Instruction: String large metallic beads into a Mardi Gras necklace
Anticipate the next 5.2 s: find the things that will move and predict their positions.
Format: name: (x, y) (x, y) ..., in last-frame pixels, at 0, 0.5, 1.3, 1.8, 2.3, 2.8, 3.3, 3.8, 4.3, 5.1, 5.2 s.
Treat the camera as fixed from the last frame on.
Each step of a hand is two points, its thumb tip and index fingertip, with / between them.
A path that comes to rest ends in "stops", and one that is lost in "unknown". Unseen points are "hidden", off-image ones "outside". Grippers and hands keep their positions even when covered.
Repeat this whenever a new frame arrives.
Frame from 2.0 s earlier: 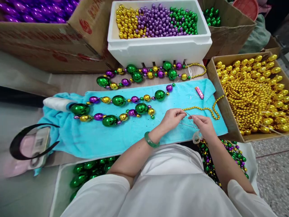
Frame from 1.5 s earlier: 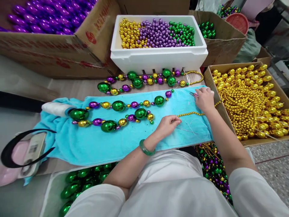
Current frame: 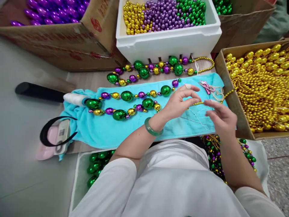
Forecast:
short strand of small gold beads: (199, 104) (210, 102) (207, 102) (212, 105) (204, 105) (205, 105) (207, 104) (207, 104) (191, 109) (204, 104) (204, 104)
thin white thread: (200, 101) (212, 99) (198, 97) (179, 99) (174, 103) (177, 103) (180, 105) (183, 106) (189, 104) (181, 106) (181, 106)
left hand: (198, 99)/(199, 103) (203, 109)/(202, 110) (192, 103)/(192, 105) (177, 92)/(177, 92) (177, 95)/(175, 96) (177, 99)/(178, 101) (179, 108)/(182, 112) (180, 111)/(180, 115) (180, 109)/(179, 112) (182, 103)/(184, 105) (182, 103)/(183, 105)
right hand: (208, 112)/(209, 104) (224, 85)/(224, 89) (207, 89)/(209, 90) (181, 100)/(182, 102) (173, 106)/(174, 108) (176, 104)/(177, 105) (181, 105)/(180, 105) (186, 99)/(188, 102) (200, 92)/(202, 96) (181, 107)/(183, 110) (180, 107)/(182, 111)

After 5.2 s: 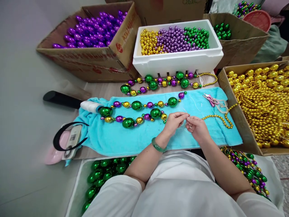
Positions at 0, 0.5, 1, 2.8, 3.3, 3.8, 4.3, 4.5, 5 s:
short strand of small gold beads: (210, 116) (215, 116) (197, 119) (194, 119) (191, 118) (196, 119) (198, 120) (197, 122) (190, 127)
thin white thread: (188, 117) (191, 117) (197, 114) (194, 112) (193, 114) (196, 112) (198, 113) (194, 111) (164, 120)
left hand: (189, 114)/(190, 117) (194, 120)/(193, 123) (193, 118)/(192, 118) (191, 112)/(190, 114) (192, 113)/(191, 115) (192, 113)/(190, 115) (192, 115)/(191, 117) (189, 111)/(188, 113) (162, 114)/(161, 115)
right hand: (187, 118)/(189, 122) (190, 116)/(191, 118) (200, 109)/(201, 113) (196, 115)/(195, 115) (193, 116)/(191, 115) (201, 112)/(201, 115) (206, 112)/(206, 114) (203, 115)/(201, 115) (218, 122)/(211, 115)

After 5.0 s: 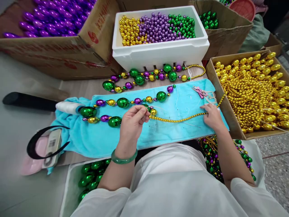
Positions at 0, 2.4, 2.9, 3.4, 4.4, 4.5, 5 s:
short strand of small gold beads: (178, 121) (172, 121) (166, 123) (161, 121) (154, 121) stops
thin white thread: (151, 116) (137, 125) (203, 118) (202, 115) (195, 111) (190, 116) (199, 116)
left hand: (147, 109)/(146, 111) (135, 121)/(130, 119) (202, 119)/(203, 120) (191, 124)/(191, 128) (183, 118)/(184, 122) (185, 119)/(186, 122) (188, 126)/(189, 126)
right hand: (206, 113)/(200, 107) (201, 119)/(201, 120) (203, 121)/(203, 121) (218, 104)/(218, 100) (211, 108)/(210, 103) (196, 116)/(194, 108) (210, 109)/(211, 107)

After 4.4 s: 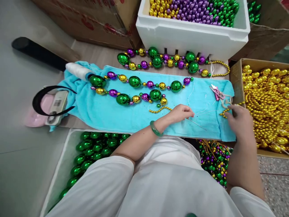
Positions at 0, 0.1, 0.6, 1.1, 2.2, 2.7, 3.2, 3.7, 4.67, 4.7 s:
short strand of small gold beads: (163, 108) (163, 108) (164, 109) (179, 117) (161, 112) (166, 112) (185, 116) (183, 112) (186, 111) (186, 111)
thin white thread: (208, 111) (201, 114) (211, 117) (216, 116) (207, 119) (198, 116) (211, 115) stops
left hand: (194, 115)/(193, 118) (195, 116)/(195, 119) (197, 124)/(197, 125) (154, 104)/(157, 106) (195, 122)/(194, 125) (197, 117)/(197, 119) (155, 106)/(159, 105) (152, 110)/(154, 106) (156, 109)/(157, 108) (157, 109)/(158, 108)
right hand: (225, 112)/(226, 107) (208, 116)/(207, 107) (224, 113)/(225, 112) (233, 114)/(234, 115) (241, 109)/(244, 113) (198, 118)/(198, 112) (210, 117)/(211, 117) stops

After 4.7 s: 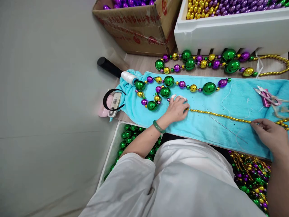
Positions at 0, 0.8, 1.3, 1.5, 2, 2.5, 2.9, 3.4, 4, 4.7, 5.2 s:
short strand of small gold beads: (220, 115) (223, 116) (224, 115) (223, 115) (223, 115) (220, 114) (219, 114) (219, 113) (222, 113) (206, 110) (203, 108)
thin white thread: (252, 122) (250, 122) (250, 122) (249, 122) (249, 122) (249, 122) (248, 121) (247, 121) (247, 121) stops
left hand: (187, 111)/(188, 109) (197, 113)/(198, 109) (195, 110)/(196, 110) (196, 111)/(197, 109) (199, 111)/(200, 110) (206, 112)/(207, 111) (213, 113)/(213, 111) (214, 114)/(216, 111) (221, 115)/(221, 112) (231, 118)/(231, 115) (226, 114)/(226, 113)

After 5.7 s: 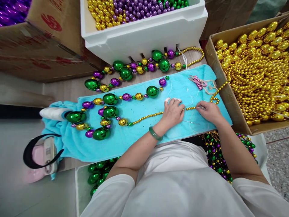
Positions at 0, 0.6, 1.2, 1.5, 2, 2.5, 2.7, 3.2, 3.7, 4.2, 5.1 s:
small metal scissors with wrapped handles: (202, 83) (202, 83) (202, 83) (202, 83) (202, 83) (197, 81) (198, 79) (202, 104) (190, 119) (192, 119) (201, 104)
short strand of small gold beads: (158, 114) (158, 113) (153, 116) (151, 125) (148, 123) (140, 122) stops
thin white thread: (196, 108) (195, 108) (196, 105) (182, 105) (184, 109) (187, 106) (188, 104) (185, 104) (183, 107) (183, 109) (162, 105)
left hand: (183, 111)/(184, 109) (188, 109)/(188, 108) (188, 107)/(190, 107) (165, 110)/(166, 113) (151, 116)/(152, 116) (180, 111)/(178, 111) (181, 109)/(181, 111) (178, 102)/(179, 104) (181, 106)/(180, 107) (182, 107)/(181, 108) (146, 99)/(147, 99)
right hand: (197, 108)/(196, 108) (197, 108)/(196, 108) (200, 107)/(201, 107) (198, 100)/(198, 100) (199, 95)/(197, 93) (195, 80)/(197, 79) (193, 80)/(196, 78) (198, 98)/(200, 93) (186, 110)/(184, 114) (188, 107)/(186, 112) (194, 94)/(193, 98)

